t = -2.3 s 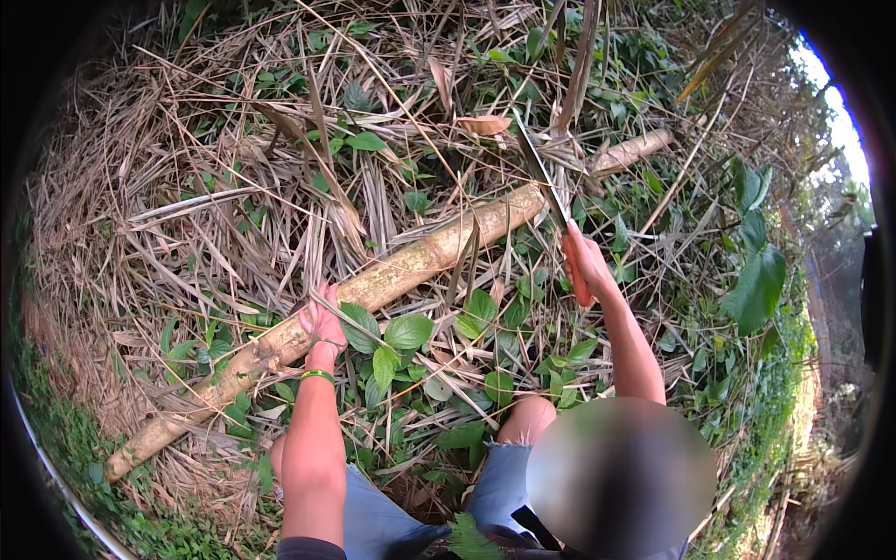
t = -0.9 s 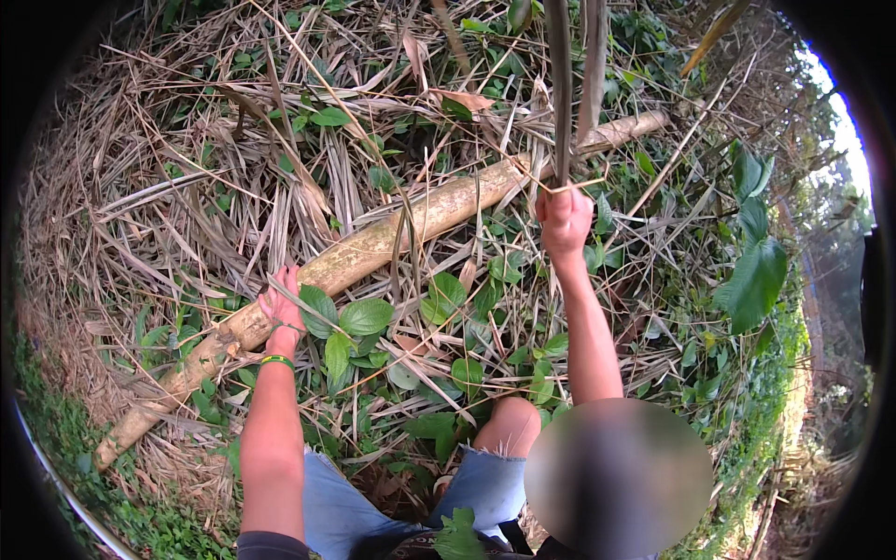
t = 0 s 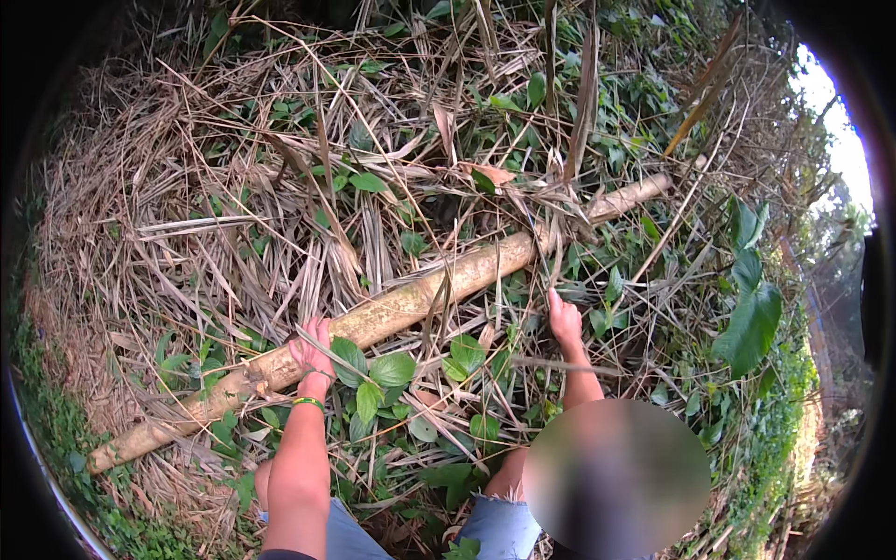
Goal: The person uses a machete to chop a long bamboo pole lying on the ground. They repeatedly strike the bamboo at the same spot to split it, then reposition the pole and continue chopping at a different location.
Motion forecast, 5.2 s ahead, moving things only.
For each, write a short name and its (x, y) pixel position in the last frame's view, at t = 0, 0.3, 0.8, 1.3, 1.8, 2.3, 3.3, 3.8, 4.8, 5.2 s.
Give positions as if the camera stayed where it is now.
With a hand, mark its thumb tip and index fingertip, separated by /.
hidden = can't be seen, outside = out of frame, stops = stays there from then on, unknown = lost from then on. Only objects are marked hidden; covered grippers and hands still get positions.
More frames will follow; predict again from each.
machete with orange handle: (543, 269) (562, 246) (523, 258) (584, 197) (587, 176) (545, 284) (554, 238) (551, 257) (541, 145) (554, 260)
thick yellowish bamboo pole: (403, 305) (418, 305) (382, 298) (394, 306) (400, 306) (395, 306) (401, 312) (406, 309) (398, 310) (406, 311)
right hand: (551, 290)/(552, 306) (563, 260)/(559, 298) (555, 280)/(552, 309) (571, 254)/(560, 283) (597, 224)/(581, 265) (554, 301)/(547, 332) (562, 253)/(566, 292) (562, 274)/(569, 303) (563, 180)/(574, 225) (558, 265)/(577, 286)

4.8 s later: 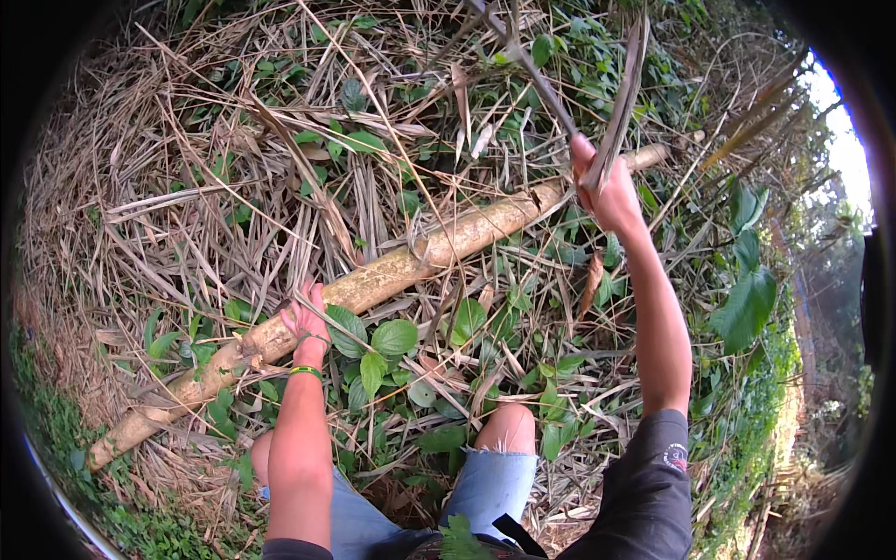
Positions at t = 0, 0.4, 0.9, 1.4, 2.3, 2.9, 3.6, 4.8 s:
machete with orange handle: (554, 105) (555, 221) (541, 224) (554, 227) (547, 240) (670, 203) (637, 236) (594, 384)
thick yellowish bamboo pole: (395, 272) (403, 272) (400, 265) (404, 264) (396, 261) (391, 264) (385, 263) (445, 315)
left hand: (322, 321)/(317, 283) (332, 319)/(321, 283) (323, 313)/(318, 283) (320, 314)/(317, 283) (311, 305)/(309, 281) (318, 310)/(313, 282) (311, 304)/(311, 282) (403, 373)/(382, 328)
right hand: (577, 142)/(585, 188) (561, 226)/(578, 247) (548, 233)/(568, 251) (561, 230)/(570, 256) (537, 262)/(528, 285) (650, 228)/(615, 225) (632, 272)/(597, 285) (585, 428)/(551, 445)

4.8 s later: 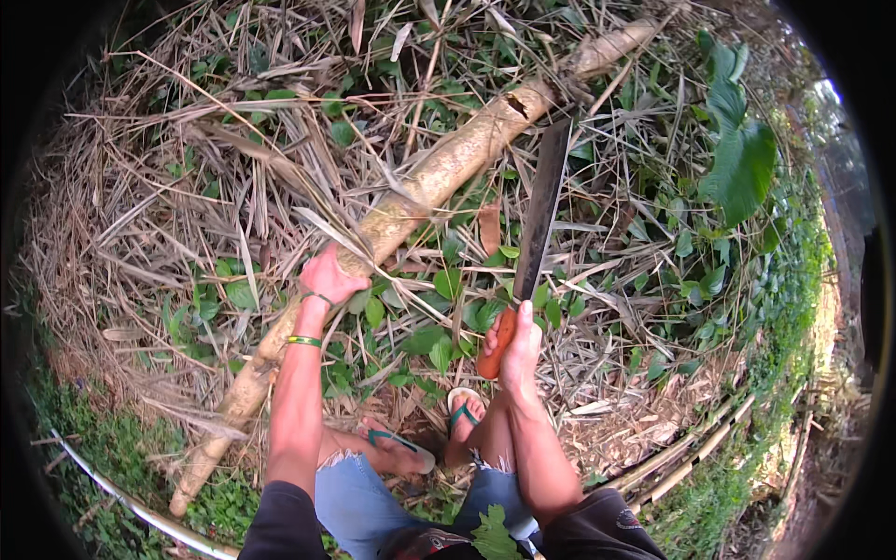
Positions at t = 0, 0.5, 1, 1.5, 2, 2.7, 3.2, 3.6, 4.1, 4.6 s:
machete with orange handle: (533, 252) (490, 286) (454, 259) (455, 265) (447, 270) (448, 301) (442, 346) (522, 198) (338, 12) (336, 18)
thick yellowish bamboo pole: (396, 217) (357, 255) (342, 272) (342, 273) (346, 280) (374, 279) (370, 249) stops
left hand: (360, 279)/(335, 243) (347, 305)/(332, 295) (255, 417)/(287, 399) (239, 420)/(260, 404) (222, 424)/(251, 413) (221, 439)/(243, 432) (234, 499)/(244, 494) (328, 516)/(331, 512) (438, 501)/(437, 497) (446, 528)/(452, 523)
right hand: (528, 302)/(500, 326) (475, 332)/(475, 355) (446, 311)/(447, 330) (451, 312)/(454, 330) (444, 311)/(446, 336) (424, 372)/(436, 380) (456, 424)/(471, 423) (529, 220)/(565, 249) (380, 16)/(416, 34) (375, 6)/(419, 24)

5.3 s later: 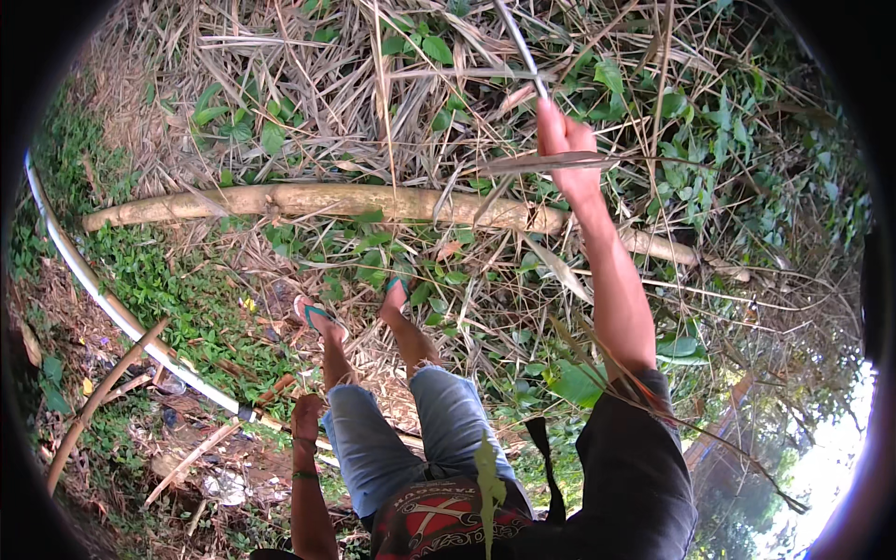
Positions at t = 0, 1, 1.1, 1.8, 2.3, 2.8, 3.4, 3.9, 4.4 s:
machete with orange handle: (532, 70) (516, 260) (543, 229) (549, 219) (545, 252) (542, 247) (701, 134) (680, 83) (585, 193)
left hand: (316, 400)/(317, 398) (327, 377)/(325, 371) (331, 376)/(328, 371) (326, 398)/(326, 395) (343, 388)/(339, 381) (328, 392)/(326, 386) (342, 394)/(341, 388) (334, 401)/(333, 396) (333, 405)/(332, 400)
right hand: (544, 115)/(546, 151) (520, 263)/(506, 286) (544, 233)/(530, 258) (558, 222)/(558, 256) (554, 260)/(553, 276) (543, 261)/(552, 283) (623, 166)/(606, 177) (655, 125)/(635, 142) (578, 212)/(569, 229)

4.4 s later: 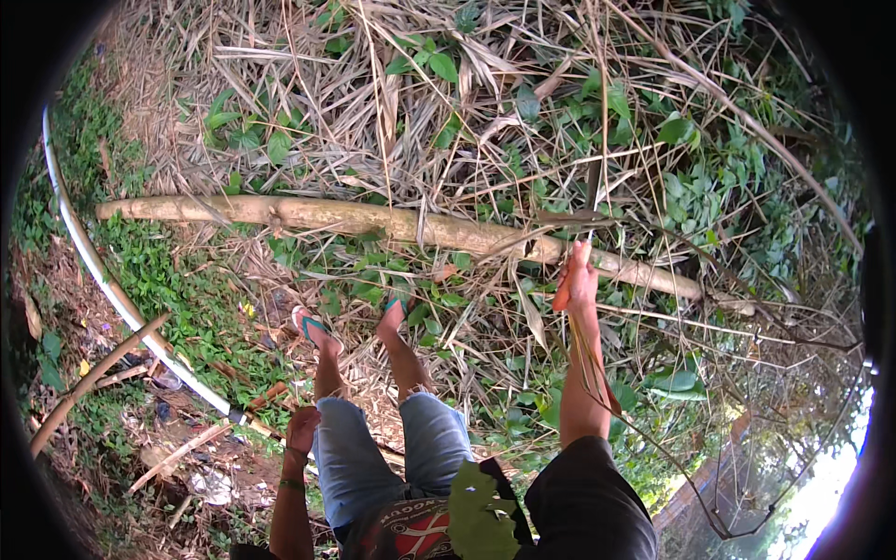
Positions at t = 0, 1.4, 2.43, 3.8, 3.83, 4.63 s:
machete with orange handle: (587, 224) (534, 270) (533, 272) (542, 270) (544, 264) (560, 266)
left hand: (317, 414)/(316, 409) (313, 414)/(312, 409) (304, 432)/(303, 430) (291, 416)/(288, 407) stops
right hand: (578, 243)/(568, 260) (535, 272)/(546, 295) (532, 280)/(538, 293) (547, 276)/(529, 290) (528, 279)/(509, 297) (562, 276)/(545, 298)

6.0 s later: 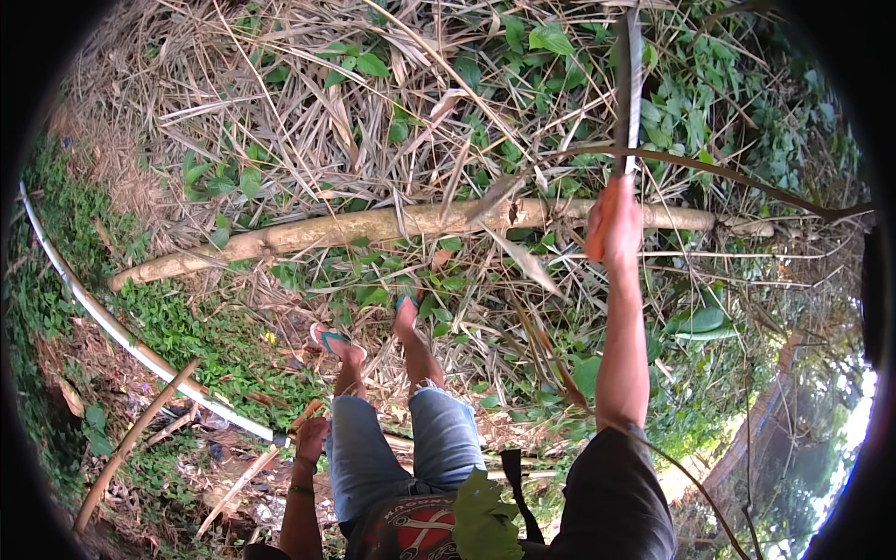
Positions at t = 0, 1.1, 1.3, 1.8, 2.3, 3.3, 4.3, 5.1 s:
machete with orange handle: (624, 140) (520, 222) (524, 238) (512, 249) (532, 245) (535, 240) (589, 89) (522, 235)
left hand: (326, 426)/(324, 419) (326, 426)/(323, 419) (324, 429)/(322, 422) (325, 404)/(325, 398) (325, 415)/(324, 410) (328, 429)/(330, 427) (334, 429)/(335, 425) (331, 419)/(329, 412)
right hand: (627, 179)/(601, 208) (528, 226)/(522, 247) (522, 243)/(518, 270) (515, 264)/(513, 282) (536, 258)/(544, 270) (538, 250)/(542, 274) (568, 143)/(562, 168) (522, 251)/(537, 251)

